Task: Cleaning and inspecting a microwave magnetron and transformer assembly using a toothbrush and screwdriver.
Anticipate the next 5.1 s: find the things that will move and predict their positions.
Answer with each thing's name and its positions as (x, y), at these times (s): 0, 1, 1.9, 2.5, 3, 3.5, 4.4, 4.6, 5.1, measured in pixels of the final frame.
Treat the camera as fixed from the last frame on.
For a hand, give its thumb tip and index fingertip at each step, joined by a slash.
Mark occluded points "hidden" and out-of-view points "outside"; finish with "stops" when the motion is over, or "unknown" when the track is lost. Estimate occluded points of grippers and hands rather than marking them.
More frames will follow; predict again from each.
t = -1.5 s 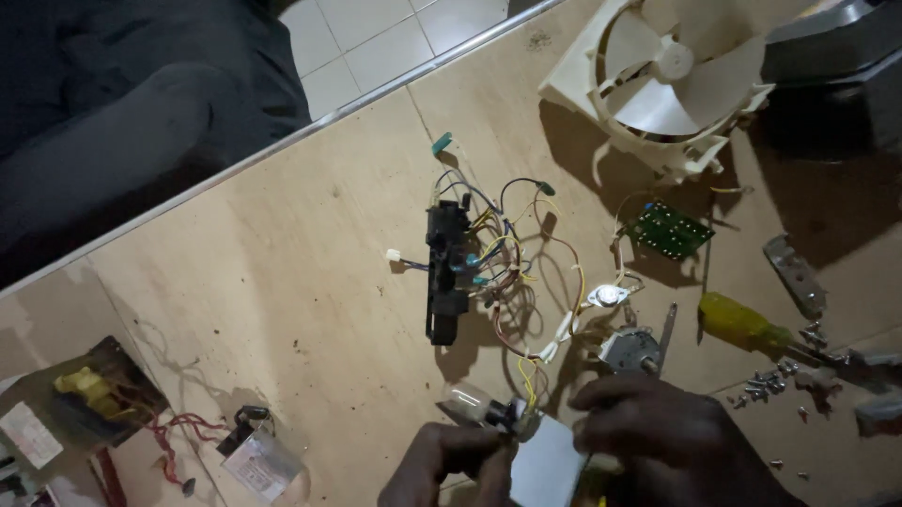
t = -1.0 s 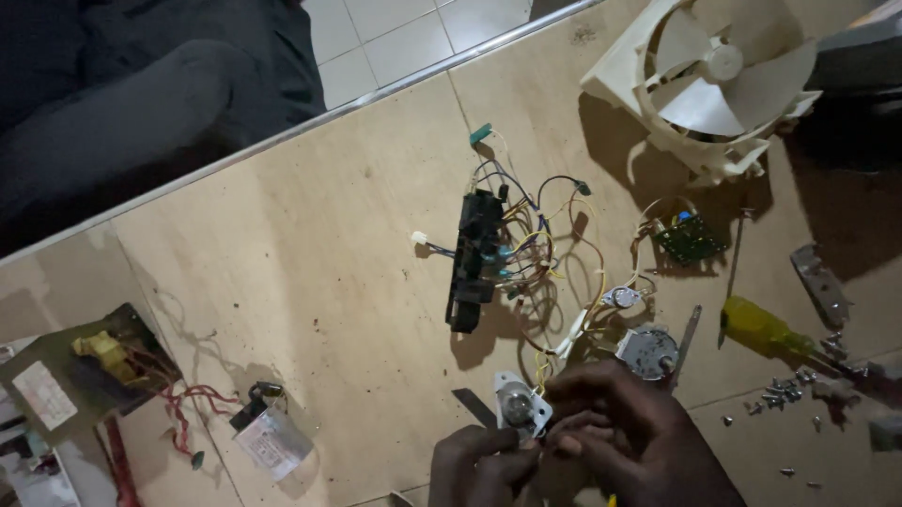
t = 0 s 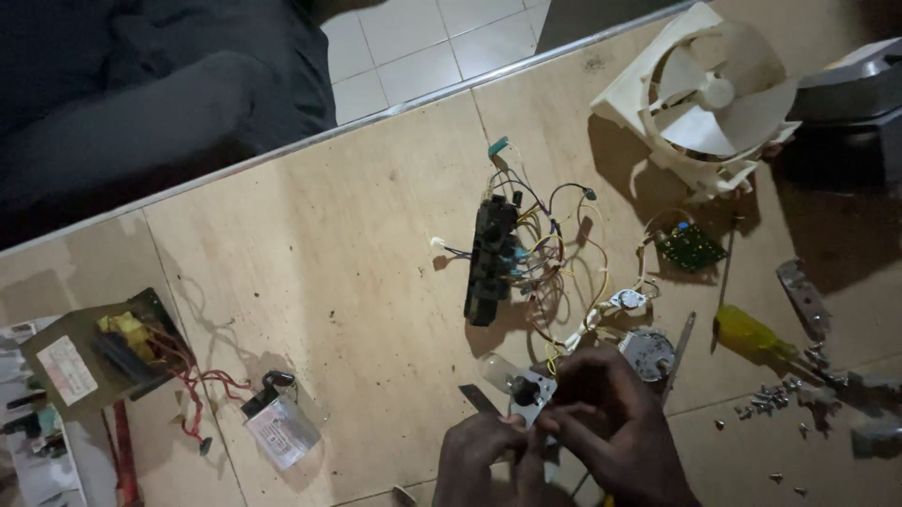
bulb socket on grey metal bracket: (527, 394) (500, 412) (520, 454) (528, 440) (532, 455) (534, 448) (555, 469) (561, 464) (549, 424)
wiring harness with black switch block: (524, 265) (506, 296) (507, 273) (510, 287) stops
small green circuit board: (689, 246) (689, 246) (681, 248) (682, 240) (679, 239) (657, 222) (666, 212) stops
left hand: (531, 439)/(518, 434) (470, 408)/(459, 368) (487, 430)/(496, 405) (494, 418)/(489, 404) (504, 422)/(502, 409) (499, 415)/(494, 403) (505, 454)/(519, 437) (510, 451)/(528, 441) (502, 434)/(513, 431)
right hand: (547, 420)/(561, 369) (532, 452)/(553, 423) (564, 409)/(545, 381) (559, 455)/(550, 396) (561, 481)/(542, 438) (576, 504)/(573, 416) (592, 473)/(586, 450) (611, 478)/(592, 449) (594, 456)/(586, 440)

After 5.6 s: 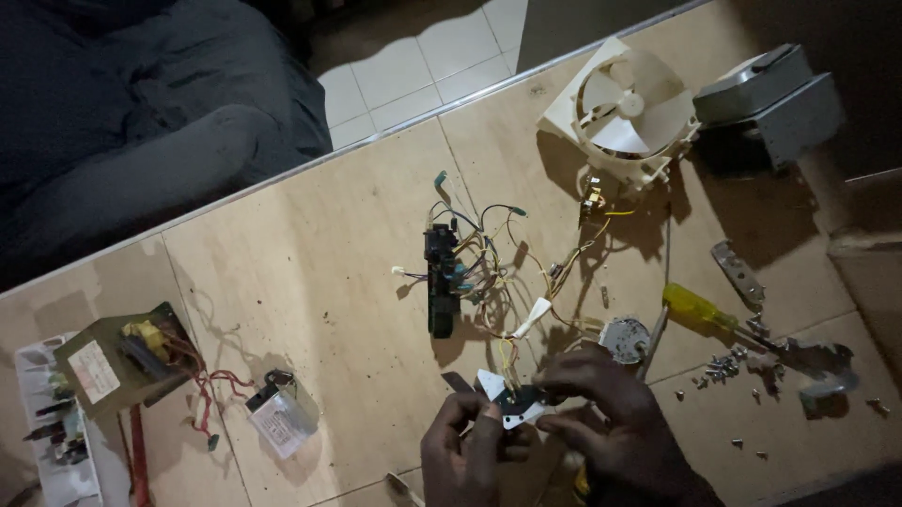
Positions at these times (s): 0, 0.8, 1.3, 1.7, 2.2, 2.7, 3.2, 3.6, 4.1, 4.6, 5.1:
bulb socket on grey metal bracket: (513, 401) (503, 403) (506, 403) (504, 399) (507, 411) (512, 402) (517, 392) (519, 401) (520, 393) (509, 366) (499, 366)
left hand: (490, 409)/(496, 413) (483, 411)/(494, 410) (494, 406)/(502, 402) (485, 405)/(498, 400) (474, 401)/(504, 408) (515, 468)/(447, 393) (481, 431)/(517, 373) (511, 412)/(522, 383) (514, 415)/(520, 371) (492, 360)/(494, 334) (494, 378)/(503, 353)
right hand: (542, 427)/(536, 390) (539, 400)/(529, 394) (539, 393)/(529, 388) (538, 381)/(535, 372) (543, 435)/(524, 392) (550, 406)/(530, 394) (540, 396)/(538, 380) (556, 388)/(555, 370) (549, 382)/(557, 373) (542, 380)/(551, 373) (536, 355)/(532, 350)

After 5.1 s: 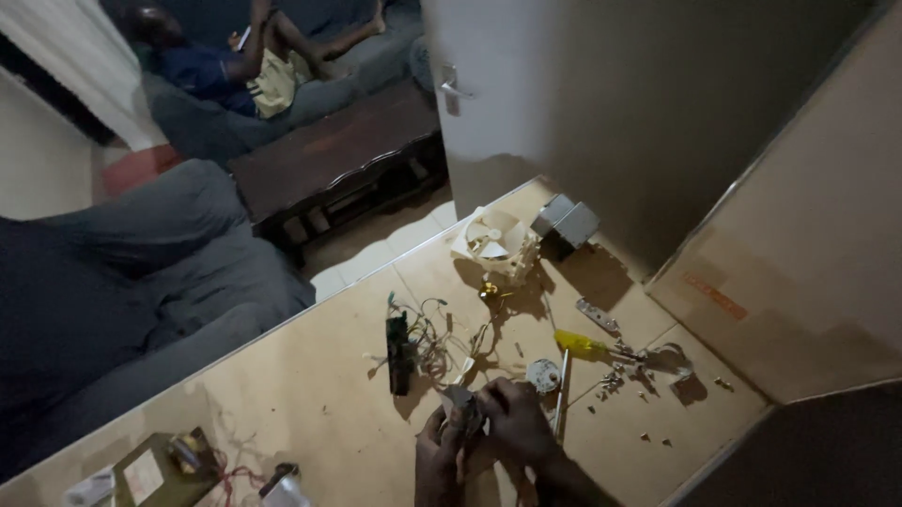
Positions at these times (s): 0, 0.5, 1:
right hand: (486, 397)/(486, 398) (484, 402)/(487, 390) (485, 394)/(504, 400)

